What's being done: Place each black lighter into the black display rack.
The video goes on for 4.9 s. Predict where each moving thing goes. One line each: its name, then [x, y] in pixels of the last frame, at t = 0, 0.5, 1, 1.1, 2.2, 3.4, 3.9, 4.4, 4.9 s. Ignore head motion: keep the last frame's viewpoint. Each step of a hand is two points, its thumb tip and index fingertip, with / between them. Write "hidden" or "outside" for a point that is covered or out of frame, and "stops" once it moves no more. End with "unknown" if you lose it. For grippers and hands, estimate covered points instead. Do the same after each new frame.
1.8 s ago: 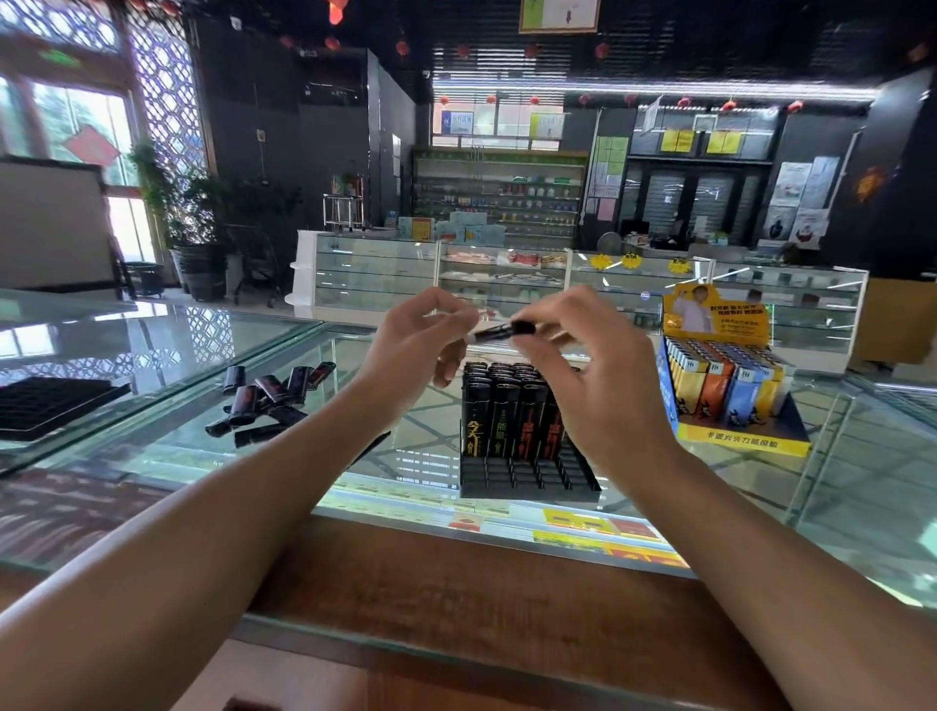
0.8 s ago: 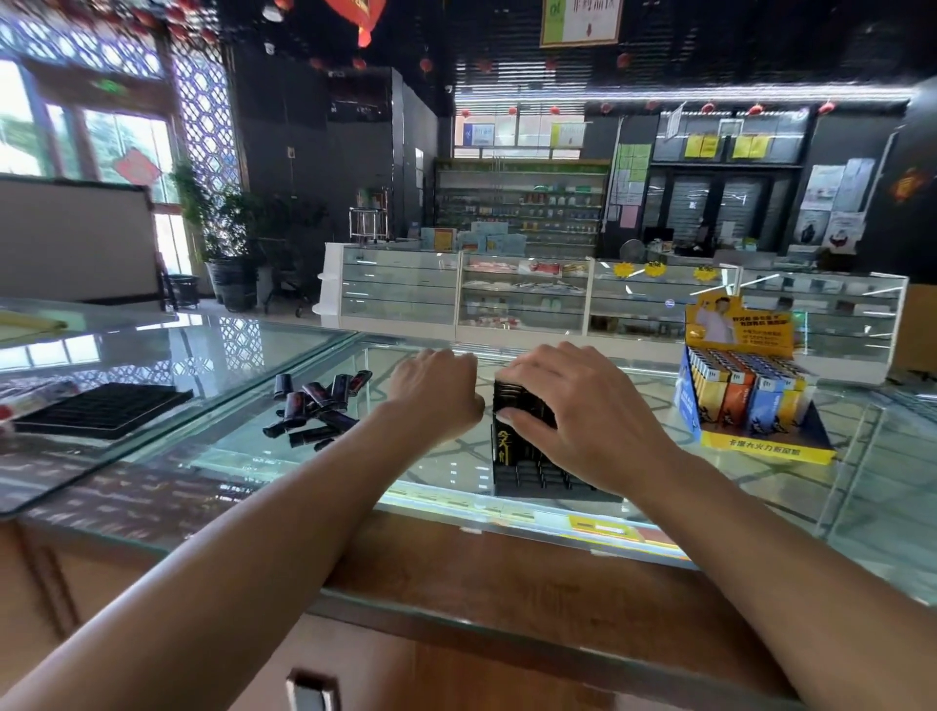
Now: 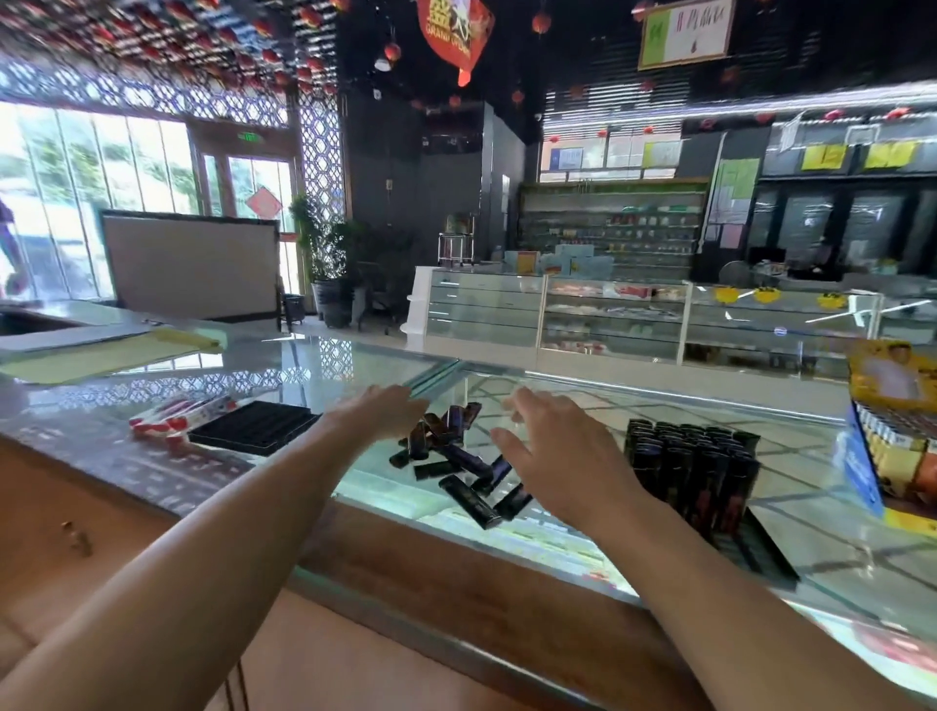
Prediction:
black lighter with purple lettering: hidden hidden hidden hidden hidden [670, 391] [688, 395] [774, 409] [782, 442]
black lighter with red lettering: hidden hidden hidden hidden hidden [602, 444] [611, 429] [600, 429] [601, 425]
black lighter with purple lettering: hidden hidden hidden hidden hidden hidden [633, 374] [607, 389] [604, 387]
black lighter with orange-red lettering: hidden hidden hidden hidden hidden [615, 395] [601, 379] [582, 396] [579, 393]
left hand: [420, 396]/[407, 409] [453, 402]/[413, 417] [457, 422]/[423, 436] [437, 442]/[415, 440] [404, 411]/[412, 407] [639, 407]/[638, 404] [633, 390]/[635, 391] [615, 400]/[612, 412] [617, 397]/[612, 407]
right hand: [494, 424]/[504, 401] [499, 448]/[503, 430] [508, 459]/[509, 442] [506, 458]/[507, 443] [506, 457]/[503, 445] [691, 391]/[699, 387] [704, 422]/[704, 409] [761, 417]/[786, 374] [754, 435]/[804, 409]

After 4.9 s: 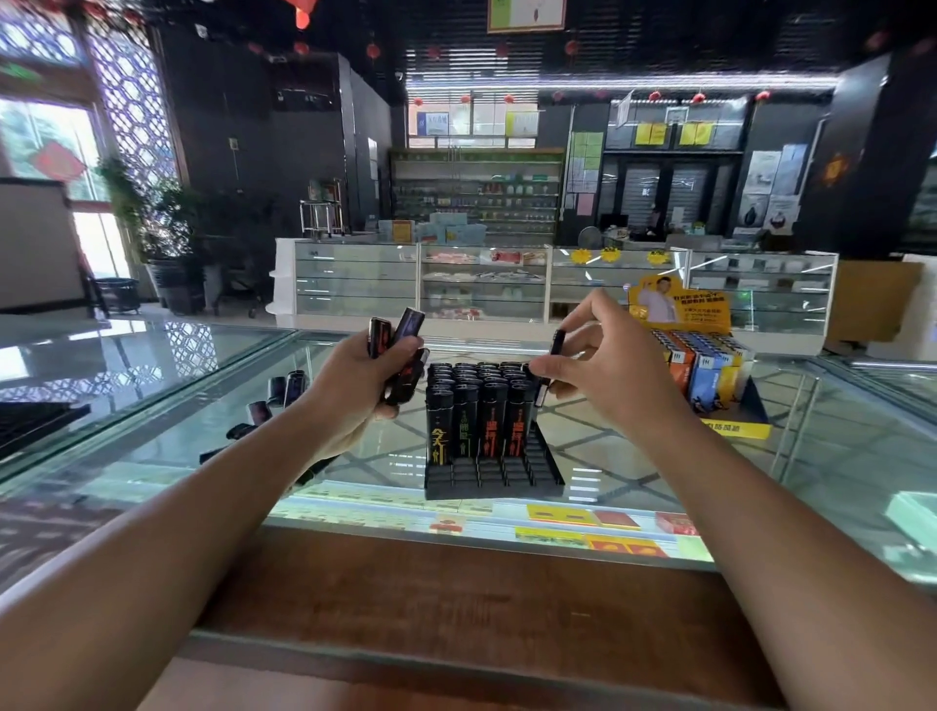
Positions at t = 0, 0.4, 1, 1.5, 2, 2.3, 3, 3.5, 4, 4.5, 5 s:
black lighter with purple lettering: [550, 367] [542, 391] [533, 406] [533, 406] [533, 406] [533, 406] [533, 406] [533, 406] hidden hidden hidden
black lighter with red lettering: [408, 375] [413, 362] [456, 342] [500, 422] [496, 430] stops
black lighter with purple lettering: [404, 336] [396, 324] [397, 311] [402, 320] [422, 317] [453, 331] [469, 341] [556, 315] [541, 398] [533, 404] hidden
black lighter with orange-red lettering: [379, 344] [373, 336] [373, 324] [379, 327] [378, 330] [386, 332] [401, 330] [374, 328] [393, 354] [403, 354] [447, 355]
left hand: [414, 343]/[417, 355] [409, 333]/[426, 335] [428, 332]/[420, 342] [409, 319]/[430, 324] [415, 329]/[423, 332] [429, 339]/[434, 340] [427, 319]/[445, 343] [388, 305]/[414, 331] [401, 319]/[405, 342] [407, 319]/[415, 333] [421, 326]/[406, 342]
right hand: [530, 364]/[569, 335] [542, 380]/[561, 364] [491, 348]/[500, 328] [507, 391]/[488, 381] [497, 401]/[482, 391] [489, 397]/[496, 382] [489, 340]/[503, 339] [545, 337]/[560, 305] [540, 391]/[547, 365] [529, 341]/[527, 336] [469, 389]/[467, 345]

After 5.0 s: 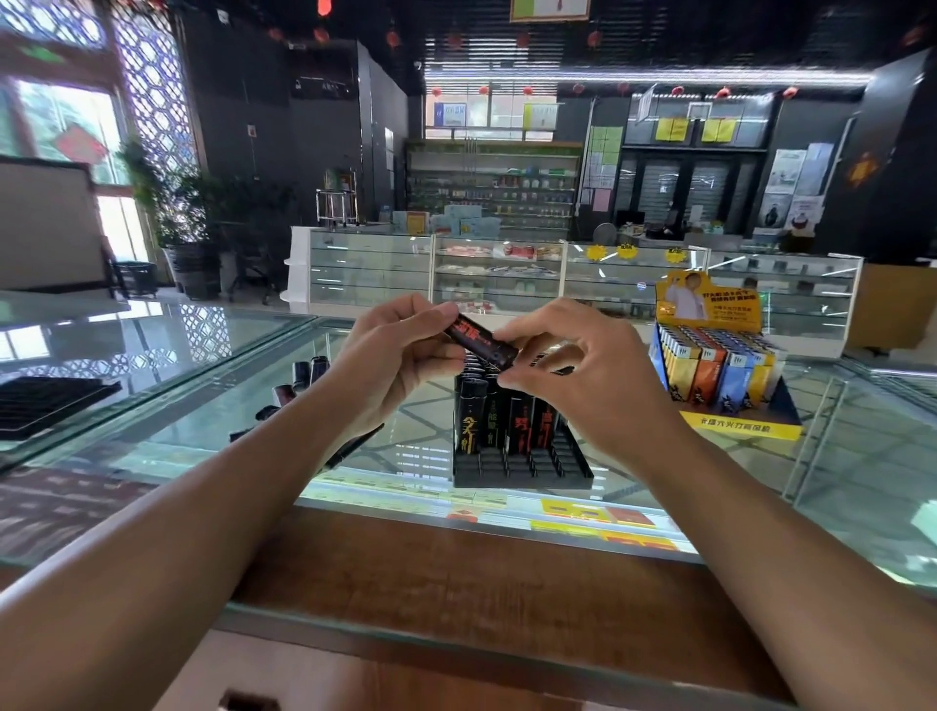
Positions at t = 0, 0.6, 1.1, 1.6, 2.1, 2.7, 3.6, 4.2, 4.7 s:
black lighter with orange-red lettering: [480, 343] [549, 365] [549, 418] stops
black lighter with purple lettering: hidden hidden hidden hidden hidden hidden [487, 314] [594, 333] [563, 395]
black lighter with red lettering: hidden hidden hidden hidden hidden hidden [443, 272] [443, 292] [438, 314]
left hand: [454, 314]/[438, 329] [451, 341]/[447, 364] [444, 398]/[436, 383] [424, 386]/[367, 373] [358, 369]/[331, 369] [361, 374]/[370, 348] [477, 268]/[461, 276] [467, 286]/[473, 307] [447, 280]/[464, 323]
right hand: [502, 378]/[501, 333] [562, 322]/[555, 317] [538, 396]/[546, 387] [497, 357]/[513, 339] [471, 349]/[495, 338] [485, 354]/[510, 351] [506, 342]/[518, 323] [623, 300]/[604, 284] [565, 368]/[551, 358]

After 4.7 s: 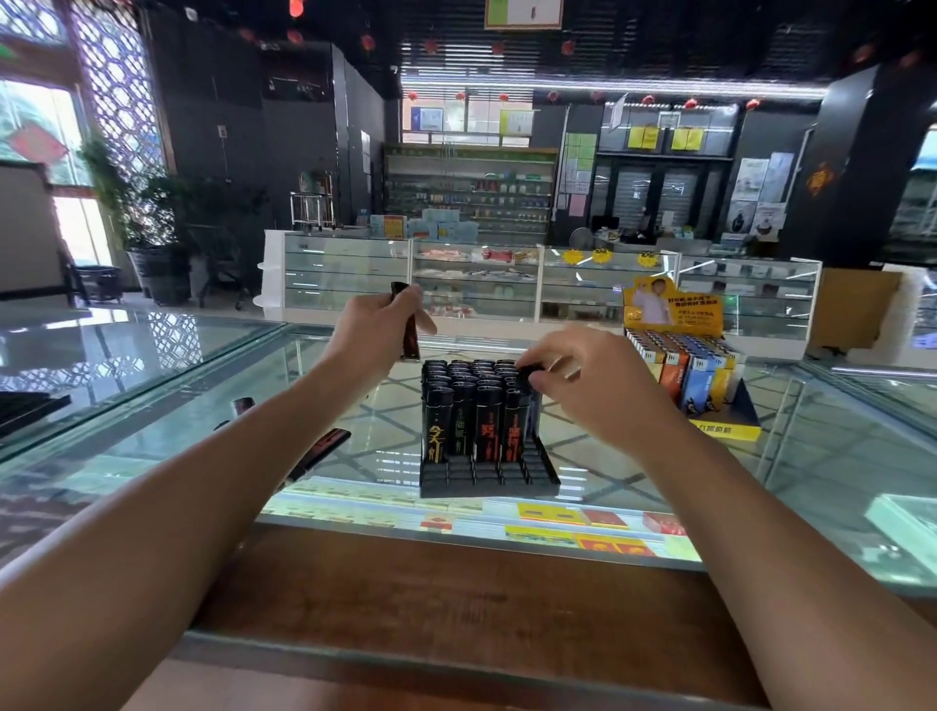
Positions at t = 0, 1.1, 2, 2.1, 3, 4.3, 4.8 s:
black lighter with red lettering: [406, 321] [483, 326] [513, 325] [505, 345] [491, 432] stops
black lighter with purple lettering: hidden [390, 375] [384, 349] [379, 353] [406, 342] [558, 339] [544, 405]
left hand: [414, 286]/[433, 330] [456, 290]/[464, 313] [409, 303]/[437, 303] [401, 314]/[428, 300] [427, 300]/[443, 292] [414, 338]/[408, 330] [418, 389]/[404, 382]
right hand: [533, 374]/[518, 364] [526, 316]/[521, 311] [513, 340]/[513, 273] [500, 356]/[510, 300] [500, 403]/[497, 394] [578, 312]/[554, 297] [536, 378]/[529, 364]

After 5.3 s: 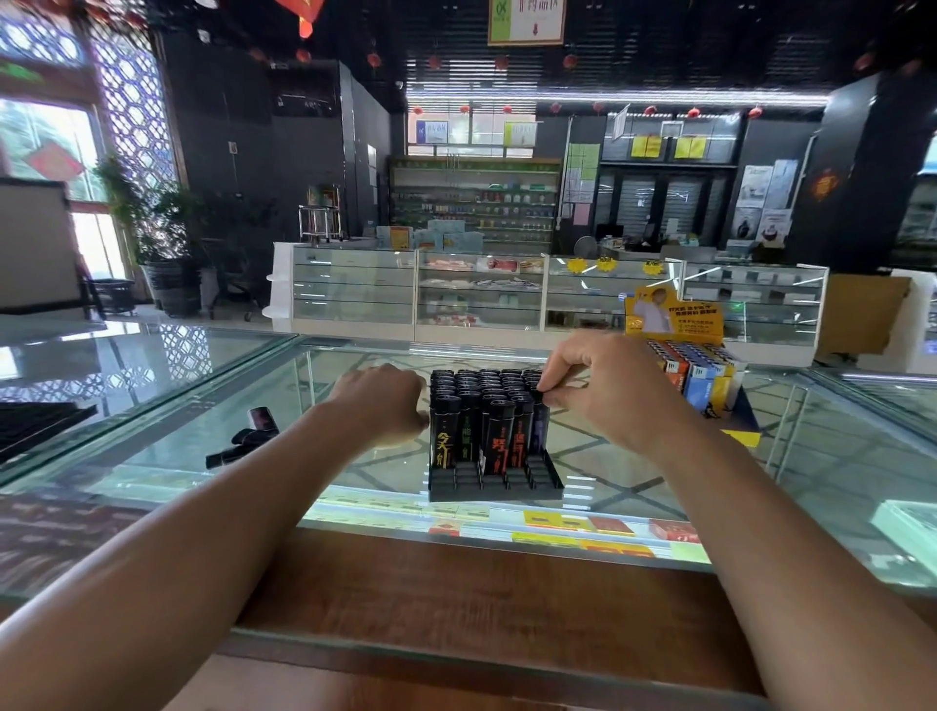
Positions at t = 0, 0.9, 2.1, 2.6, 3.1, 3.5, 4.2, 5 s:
bunch of black lighters: [249, 441] [249, 441] [249, 441] [249, 441] [255, 472] [244, 482] [289, 467] [287, 464]
left hand: [428, 408]/[413, 401] [302, 451]/[259, 438] [212, 439]/[246, 423] [294, 448]/[284, 401] [257, 487]/[279, 444] [284, 503]/[284, 434] [369, 471]/[351, 441] [354, 473]/[364, 415]
right hand: [545, 402]/[542, 392] [343, 380]/[352, 366] [347, 406]/[346, 405] [352, 404]/[353, 406] [354, 409]/[356, 410] [351, 412]/[353, 414] [352, 408]/[355, 409] [358, 403]/[363, 405]

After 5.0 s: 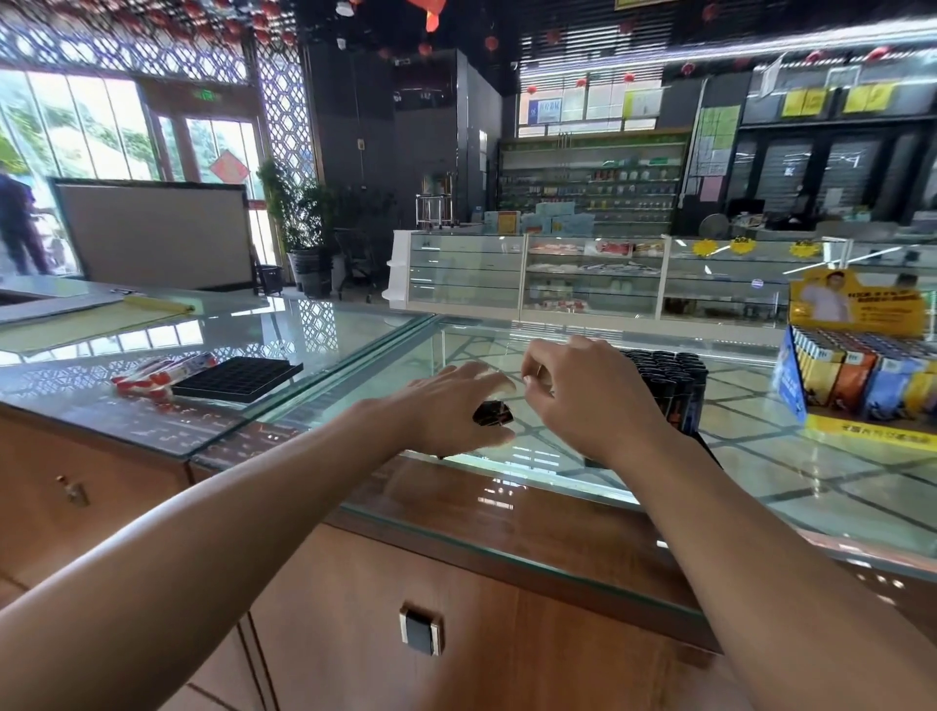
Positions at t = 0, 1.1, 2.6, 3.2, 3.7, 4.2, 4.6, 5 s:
black lighter with red lettering: hidden hidden [704, 318] [680, 408] [679, 417] stops
black lighter with green lettering: hidden hidden [575, 297] [582, 298] [667, 331] [677, 314] [676, 339] [699, 306]
bunch of black lighters: [490, 413] [515, 352] [553, 282] [560, 285] [637, 309] [603, 284] [606, 286] [576, 284]
left hand: [514, 434]/[518, 386] [505, 381]/[495, 381] [583, 305]/[573, 296] [589, 304]/[580, 296] [664, 358]/[649, 327] [637, 327]/[622, 316] [640, 313]/[629, 313] [611, 300]/[598, 303]
right hand: [526, 372]/[528, 374] [561, 342]/[576, 345] [696, 331]/[703, 274] [668, 414]/[692, 372] [695, 313]/[703, 297] [709, 313]/[725, 301] [665, 350]/[669, 322] [691, 316]/[706, 260]

